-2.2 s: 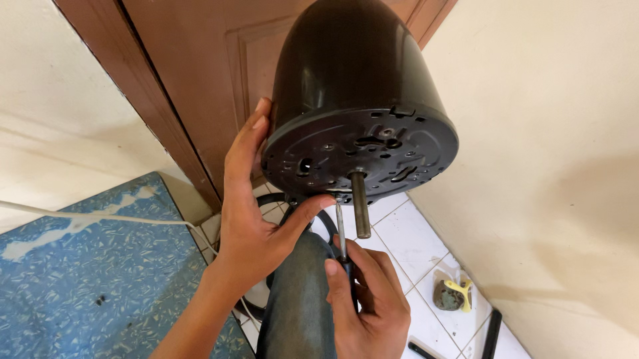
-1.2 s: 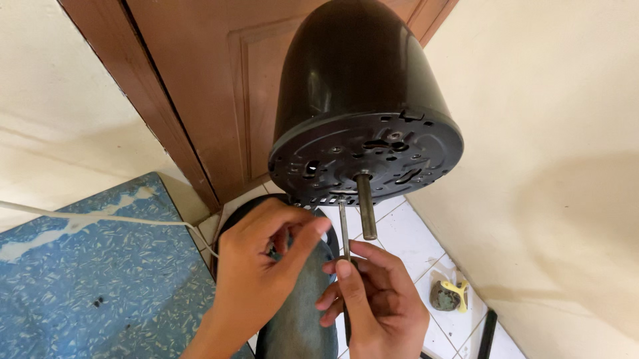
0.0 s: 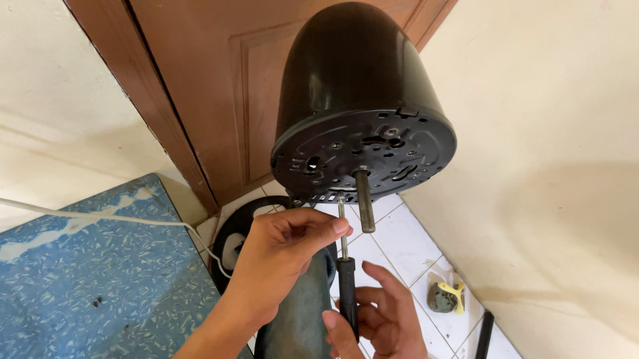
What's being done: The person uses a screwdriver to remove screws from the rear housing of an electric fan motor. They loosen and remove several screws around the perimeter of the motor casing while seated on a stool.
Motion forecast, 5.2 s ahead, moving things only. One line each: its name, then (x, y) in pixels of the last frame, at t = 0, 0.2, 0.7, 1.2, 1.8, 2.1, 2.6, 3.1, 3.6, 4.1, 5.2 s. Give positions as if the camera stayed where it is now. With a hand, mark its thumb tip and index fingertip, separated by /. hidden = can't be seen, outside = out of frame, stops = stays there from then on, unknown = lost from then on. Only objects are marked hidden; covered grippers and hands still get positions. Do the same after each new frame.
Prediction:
left hand: (341, 225)/(346, 232) (343, 224)/(346, 232) (341, 225)/(344, 231) (340, 237)/(349, 243) (345, 235)/(343, 247) (340, 238)/(348, 252) (342, 242)/(349, 249) (337, 239)/(346, 252) (346, 258)/(348, 257) (351, 256)/(335, 263) (343, 270)/(338, 270)
right hand: (327, 316)/(367, 264) (327, 315)/(364, 291) (339, 306)/(358, 297) (355, 300)/(352, 297) (342, 313)/(375, 306) (350, 305)/(362, 307) (326, 321)/(369, 302) (347, 307)/(353, 314) (364, 305)/(333, 324) (325, 322)/(339, 316) (342, 327)/(328, 334)

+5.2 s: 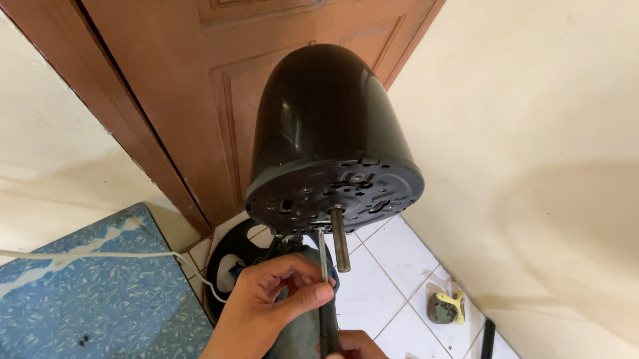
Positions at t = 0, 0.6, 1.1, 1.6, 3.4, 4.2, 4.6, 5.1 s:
left hand: (327, 291)/(323, 290) (317, 282)/(337, 281) (331, 287)/(330, 284) (319, 282)/(335, 280) (327, 270)/(328, 283) (307, 239)/(301, 230) (309, 234)/(307, 217) (309, 231)/(307, 222)
right hand: (336, 344)/(323, 352) (333, 341)/(319, 351) (329, 344)/(320, 349) (328, 340)/(324, 347) (342, 325)/(318, 340) (330, 323)/(326, 328) (338, 322)/(332, 327) (325, 321)/(337, 323)

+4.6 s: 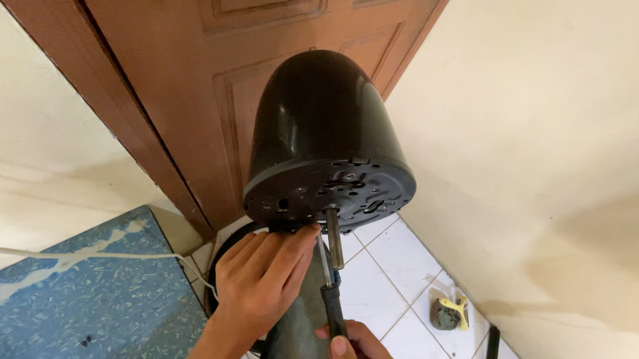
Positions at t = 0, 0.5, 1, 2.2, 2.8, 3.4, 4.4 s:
left hand: (310, 238)/(308, 221) (310, 235)/(308, 226) (310, 235)/(307, 228) (309, 241)/(304, 230) (308, 240)/(309, 232) (309, 241)/(303, 234) (306, 238)/(307, 229)
right hand: (339, 327)/(334, 333) (327, 326)/(338, 328) (327, 330)/(347, 313) (326, 320)/(348, 300) (334, 326)/(342, 313) (328, 320)/(350, 305) (332, 319)/(353, 312)

